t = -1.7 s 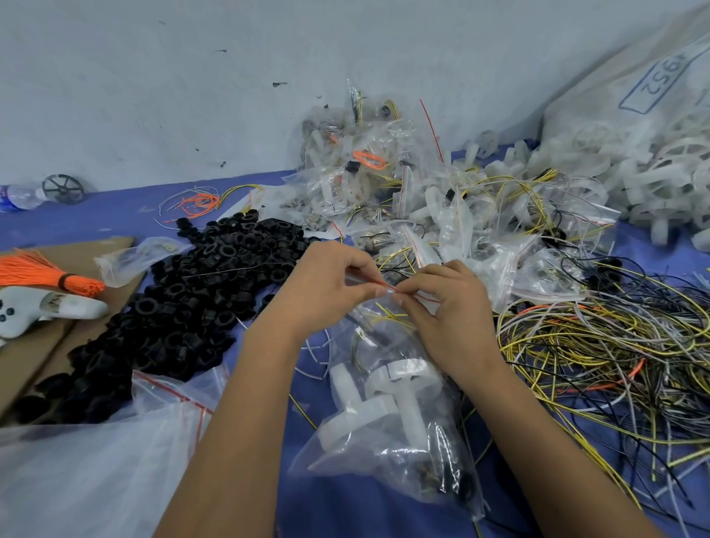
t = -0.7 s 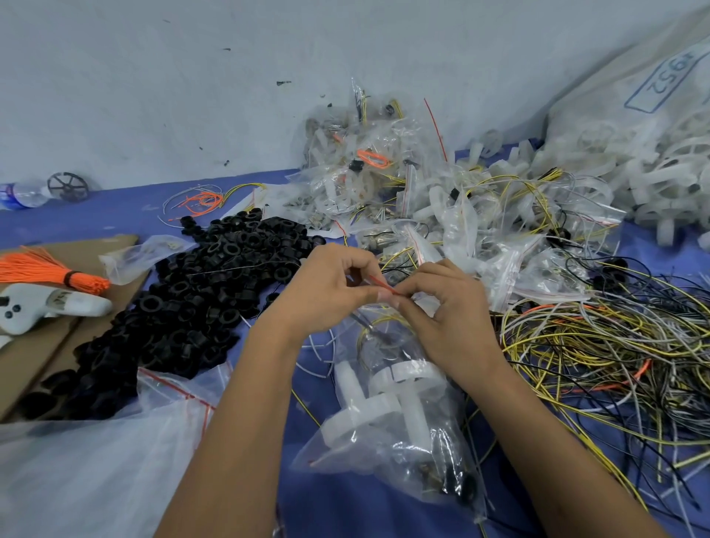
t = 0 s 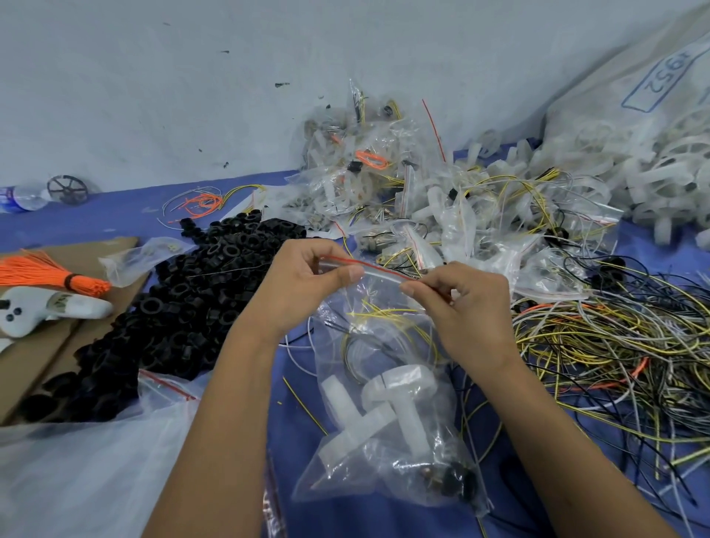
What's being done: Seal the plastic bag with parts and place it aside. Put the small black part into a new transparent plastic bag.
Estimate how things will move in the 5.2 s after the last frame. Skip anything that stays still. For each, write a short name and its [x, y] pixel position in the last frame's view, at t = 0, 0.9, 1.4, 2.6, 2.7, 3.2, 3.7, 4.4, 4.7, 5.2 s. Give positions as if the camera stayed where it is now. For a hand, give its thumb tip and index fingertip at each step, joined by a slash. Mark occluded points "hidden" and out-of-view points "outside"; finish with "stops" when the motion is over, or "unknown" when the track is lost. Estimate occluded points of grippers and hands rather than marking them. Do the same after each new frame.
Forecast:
zip bag filled with white wheels and cables: [385, 388] [379, 379] [353, 264] [382, 132] stops
clear zip bag with small white label: hidden hidden hidden [232, 461] [232, 461] [298, 373] [356, 351] [372, 289] [371, 290] [355, 289]
left hand: [359, 273]/[357, 274] [350, 277]/[366, 285] [310, 220]/[342, 225] [259, 214]/[281, 231] [239, 224]/[262, 239] [233, 247]/[257, 261] [340, 314]/[333, 321] [292, 256]/[297, 264] [289, 266]/[298, 277] [261, 218]/[253, 261]
right hand: [404, 282]/[416, 296] [447, 247]/[464, 283] [371, 309]/[379, 285] [290, 360]/[304, 383] [243, 409]/[295, 414] [337, 337]/[349, 354] [375, 322]/[396, 332] [445, 282]/[441, 293] [429, 263]/[426, 287] [446, 290]/[444, 315]

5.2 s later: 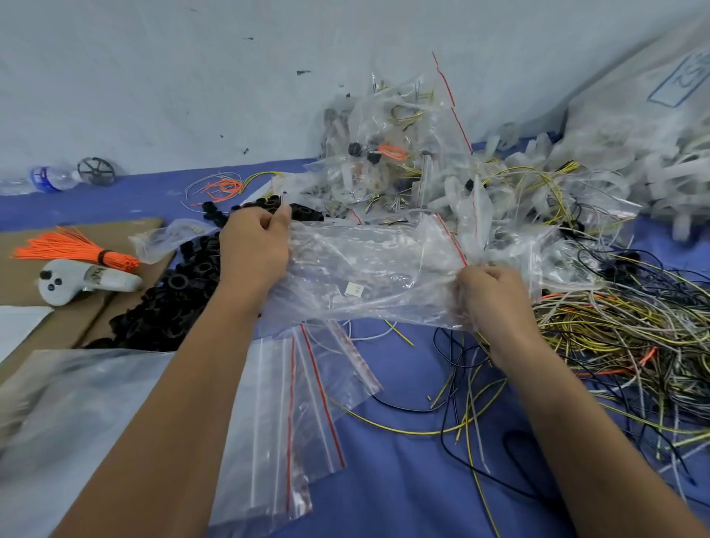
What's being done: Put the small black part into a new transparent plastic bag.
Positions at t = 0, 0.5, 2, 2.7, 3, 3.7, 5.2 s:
clear zip bag with small white label: [372, 272] [377, 340] [367, 348] [307, 353] stops
left hand: [285, 201]/[276, 241] [284, 244]/[280, 300] [303, 283]/[299, 313] [383, 280]/[364, 313] [382, 289]/[376, 316] [370, 286]/[371, 315] [375, 281]/[356, 308]
right hand: [459, 276]/[457, 299] [459, 257]/[452, 289] [412, 288]/[415, 269] [383, 320]/[389, 290] [378, 316]/[394, 299] [379, 318]/[388, 292] [398, 328]/[379, 309]

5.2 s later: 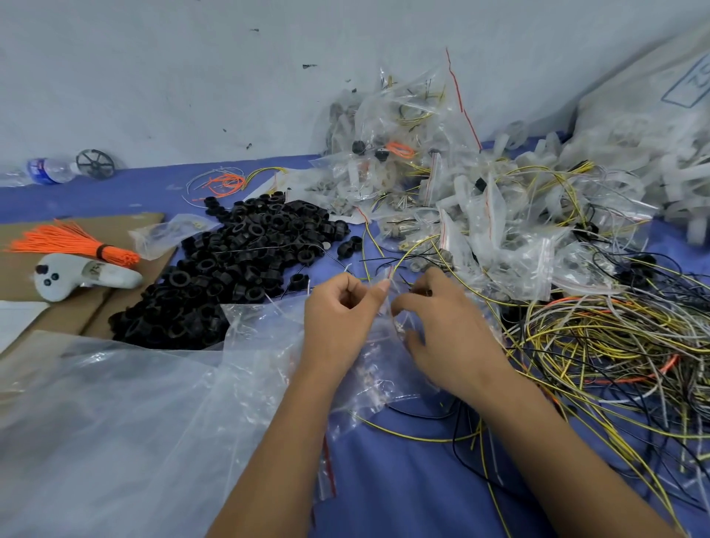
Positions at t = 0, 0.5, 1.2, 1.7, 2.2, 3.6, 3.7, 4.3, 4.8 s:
clear zip bag with small white label: [311, 355] [313, 355] [307, 342] [309, 340] [335, 319] [305, 337] [304, 339] [296, 333] [298, 337]
small black plastic nut: [355, 244] [355, 244] [355, 244] [355, 244] [355, 244] [355, 244] [355, 244] [352, 243] [404, 253]
left hand: [386, 281]/[366, 309] [403, 307]/[379, 313] [373, 288]/[365, 298] [350, 268]/[358, 300] [290, 257]/[304, 281] [353, 269]/[358, 290] [350, 275]/[354, 300] [370, 298]/[388, 289] [376, 288]/[372, 310]
right hand: [409, 330]/[389, 310] [398, 334]/[402, 328] [377, 337]/[374, 313] [381, 332]/[380, 322] [386, 300]/[379, 267] [384, 316]/[373, 283] [389, 311]/[382, 279] [371, 250]/[339, 234] [399, 261]/[401, 256]

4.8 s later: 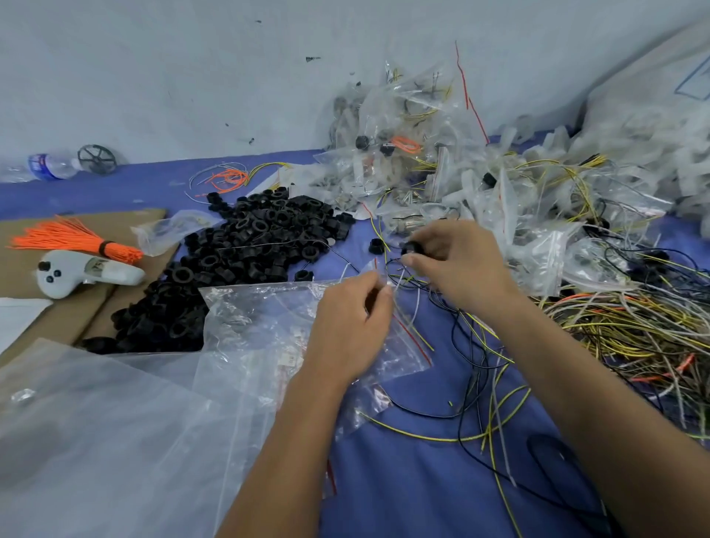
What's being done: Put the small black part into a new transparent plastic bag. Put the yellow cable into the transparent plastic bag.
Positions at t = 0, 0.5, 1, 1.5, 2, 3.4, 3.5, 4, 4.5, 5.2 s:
clear zip bag with small white label: [305, 336] [321, 341] [318, 332] [324, 334] [329, 338] [323, 336] [323, 336] [318, 336] [310, 337] [320, 317]
small black plastic nut: [413, 250] [410, 297] [376, 318] [331, 347] [331, 347] [331, 347] [331, 347] [324, 348] [319, 351] [323, 338]
small zip bag of metal screws: hidden hidden hidden hidden hidden [436, 242] [422, 252] [462, 237] [419, 284] hidden
left hand: [383, 286]/[380, 308] [392, 296]/[396, 290] [398, 287]/[397, 285] [417, 293]/[417, 289] [405, 294]/[403, 288] [411, 282]/[402, 278] [410, 280]/[399, 277] [430, 297]/[399, 299] [371, 280]/[371, 286] [410, 273]/[405, 287]
right hand: [407, 258]/[409, 253] [409, 291]/[411, 287] [399, 329]/[395, 320] [398, 289]/[384, 312] [442, 260]/[438, 276] [447, 259]/[462, 231] [441, 259]/[437, 236] [467, 248]/[453, 259] [424, 288]/[421, 288] [403, 294]/[390, 313]

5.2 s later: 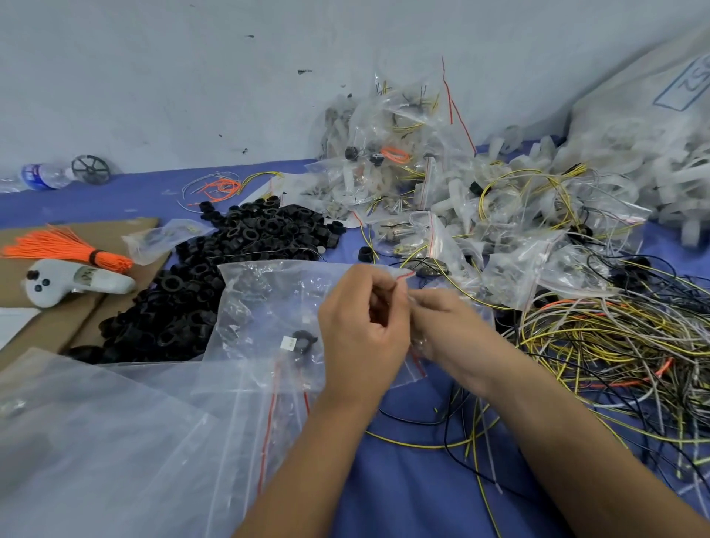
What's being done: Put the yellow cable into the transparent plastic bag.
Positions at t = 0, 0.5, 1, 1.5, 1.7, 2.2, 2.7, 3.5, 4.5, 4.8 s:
clear zip bag with small white label: [305, 324] [315, 326] [314, 309] [312, 315] [315, 327] [313, 329] [327, 326] [352, 323] [336, 322] [337, 313]
small black plastic nut: [302, 343] [315, 360] [288, 324] [271, 350] [276, 369] [262, 366] [305, 370] [266, 360] stops
small zip bag of metal screws: hidden hidden [313, 295] [294, 315] [297, 332] [288, 340] [315, 339] [277, 327] [306, 325] [302, 318]
left hand: [394, 279]/[389, 293] [427, 285]/[421, 293] [409, 265]/[402, 277] [401, 269]/[395, 283] [402, 270]/[397, 282] [397, 266]/[394, 279] [418, 254]/[411, 274] [332, 264]/[339, 288] [417, 248]/[421, 280] [498, 217]/[490, 247]
right hand: [388, 301]/[376, 319] [384, 313]/[375, 303] [370, 296]/[354, 309] [399, 271]/[365, 295] [382, 273]/[359, 301] [393, 260]/[366, 300] [410, 262]/[387, 301] [395, 291]/[393, 276] [447, 253]/[449, 251] [551, 189]/[540, 194]

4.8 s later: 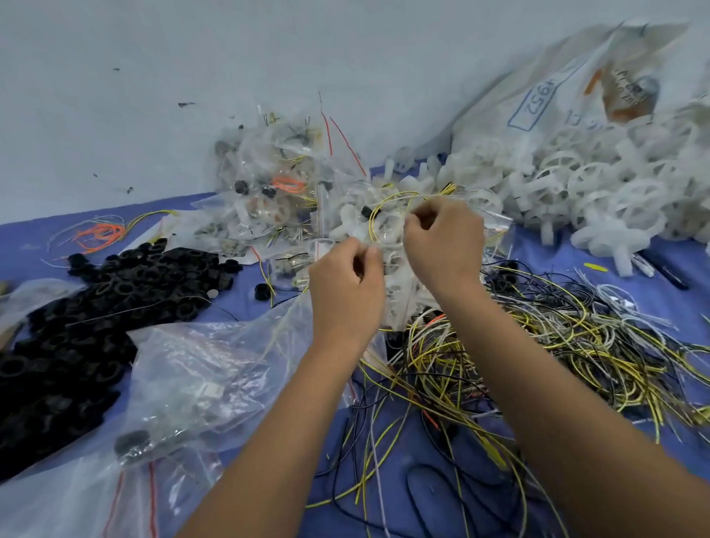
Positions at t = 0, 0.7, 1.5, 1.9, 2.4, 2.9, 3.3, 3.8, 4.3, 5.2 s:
clear zip bag with small white label: [222, 383] [222, 383] [222, 383] [222, 383] [222, 383] [222, 383] [222, 383] [183, 403] [188, 405] [175, 396]
small black plastic nut: [132, 446] [132, 446] [132, 446] [132, 446] [132, 446] [132, 446] [132, 446] [83, 480] [91, 480] [81, 487]
small zip bag of metal screws: [186, 390] [186, 390] [186, 390] [186, 390] [186, 390] [186, 390] [186, 390] [147, 410] [153, 409] [144, 409]
coiled yellow cable: [405, 216] [406, 209] [415, 221] [413, 217] [431, 221] [460, 190] [310, 243] [332, 306] [333, 298] [243, 387]
left hand: [370, 247]/[366, 278] [375, 219]/[371, 236] [390, 220]/[384, 212] [383, 237]/[387, 222] [398, 264]/[417, 230] [376, 273]/[395, 270] [302, 293]/[297, 284] [283, 319]/[249, 340] [280, 339]/[274, 361] [299, 324]/[294, 342]
right hand: [415, 214]/[409, 219] [430, 212]/[419, 219] [455, 222]/[459, 221] [455, 201]/[440, 201] [454, 235]/[450, 238] [484, 188]/[480, 211] [342, 250]/[331, 256] [349, 295]/[345, 310] [350, 287]/[349, 301] [295, 360]/[284, 375]

